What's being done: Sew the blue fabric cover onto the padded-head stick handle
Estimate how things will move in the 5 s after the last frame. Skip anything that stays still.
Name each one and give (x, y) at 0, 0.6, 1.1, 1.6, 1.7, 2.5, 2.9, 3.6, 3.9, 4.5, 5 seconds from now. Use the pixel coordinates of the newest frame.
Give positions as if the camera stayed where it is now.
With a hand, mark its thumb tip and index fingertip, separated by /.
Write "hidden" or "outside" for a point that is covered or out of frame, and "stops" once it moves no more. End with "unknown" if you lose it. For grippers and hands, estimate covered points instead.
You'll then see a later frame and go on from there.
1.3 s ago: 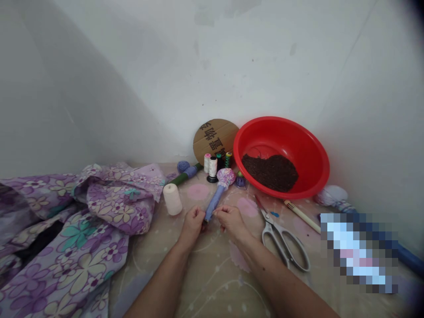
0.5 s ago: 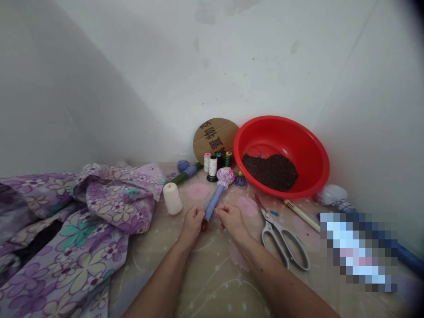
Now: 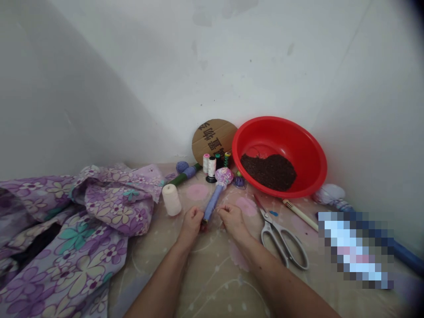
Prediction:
sewing needle with white thread: (221, 208) (218, 204) (214, 217) (213, 221) (212, 221) (211, 223) (212, 223) (213, 226) (213, 225) stops
right hand: (219, 209)/(217, 212) (219, 205)/(219, 211) (218, 224)/(213, 227) (218, 228)/(211, 226) (218, 228)/(210, 225) (219, 231)/(210, 231) (219, 232)/(211, 232) (224, 233)/(215, 229) (222, 231)/(214, 231) (218, 229)/(210, 232) (216, 227)/(209, 229)

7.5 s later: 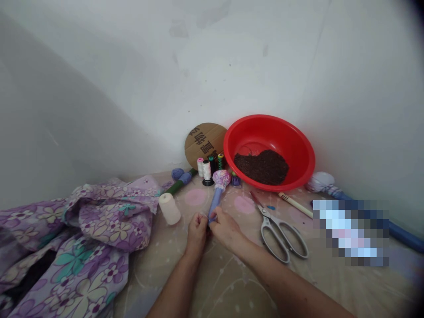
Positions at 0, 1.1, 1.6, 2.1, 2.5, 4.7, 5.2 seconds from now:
blue-sleeved stick with floral padded head: (216, 197) hidden (213, 201) (213, 201) (215, 196) (218, 192) (220, 187)
sewing needle with white thread: hidden hidden hidden (212, 214) hidden hidden (209, 194)
right hand: (213, 224)/(211, 218) (233, 254)/(204, 233) (242, 287)/(206, 263) (222, 224)/(212, 220) (207, 215)/(205, 217) (205, 215)/(206, 216) (209, 198)/(206, 200)

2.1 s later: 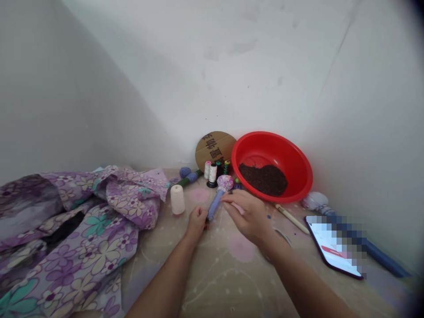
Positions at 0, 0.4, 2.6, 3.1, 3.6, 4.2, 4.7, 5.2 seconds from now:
blue-sleeved stick with floral padded head: (217, 199) (219, 195) (223, 192) (225, 188) (220, 199) (221, 196) (219, 198) (219, 201)
sewing needle with white thread: (222, 201) hidden hidden (215, 192) (234, 156) (215, 210) (212, 212) (220, 191)
right hand: (229, 210)/(221, 206) (210, 209)/(208, 211) (209, 210)/(209, 211) (215, 195)/(212, 197) (235, 161)/(232, 161) (219, 213)/(214, 212) (217, 213)/(215, 215) (220, 192)/(219, 193)

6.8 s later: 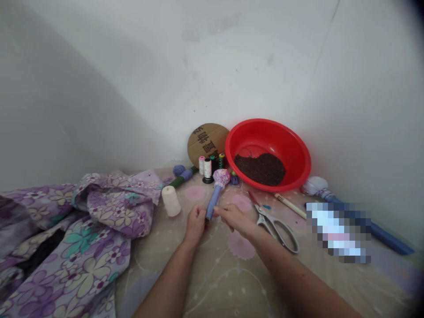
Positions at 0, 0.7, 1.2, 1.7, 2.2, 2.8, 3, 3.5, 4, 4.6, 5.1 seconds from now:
sewing needle with white thread: (214, 209) (215, 206) (216, 203) (220, 215) (214, 218) (214, 219) (215, 219) (214, 217) (213, 217) stops
right hand: (215, 211)/(216, 220) (215, 207)/(218, 211) (219, 203)/(221, 206) (221, 218)/(220, 223) (219, 224)/(213, 218) (220, 224)/(213, 218) (221, 224)/(213, 219) (220, 221)/(212, 219) (218, 221)/(211, 219) (216, 220)/(211, 220) (214, 219)/(211, 218)

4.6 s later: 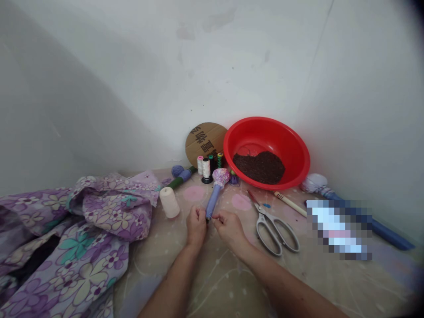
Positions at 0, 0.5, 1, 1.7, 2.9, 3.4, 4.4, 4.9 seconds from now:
sewing needle with white thread: (211, 218) (210, 218) hidden hidden hidden (205, 191) (213, 203) (217, 209)
right hand: (215, 220)/(210, 221) (213, 220)/(211, 219) (213, 221)/(210, 216) (214, 216)/(211, 213) (207, 208)/(205, 211) (207, 193)/(206, 195) unknown

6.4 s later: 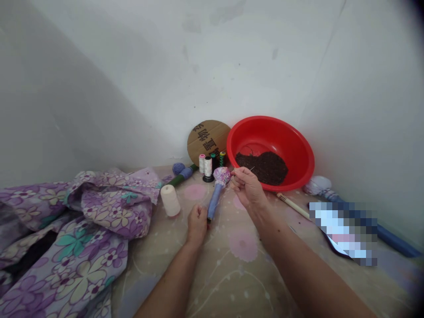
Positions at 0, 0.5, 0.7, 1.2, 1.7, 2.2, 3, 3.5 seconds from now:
sewing needle with white thread: (232, 172) (227, 193) (225, 200) (221, 218) (226, 215) (221, 207) hidden hidden
left hand: (205, 209)/(202, 216) (206, 208)/(203, 215) (207, 208)/(204, 216) (210, 210)/(207, 218) (211, 207)/(208, 217) (214, 208)/(209, 217) stops

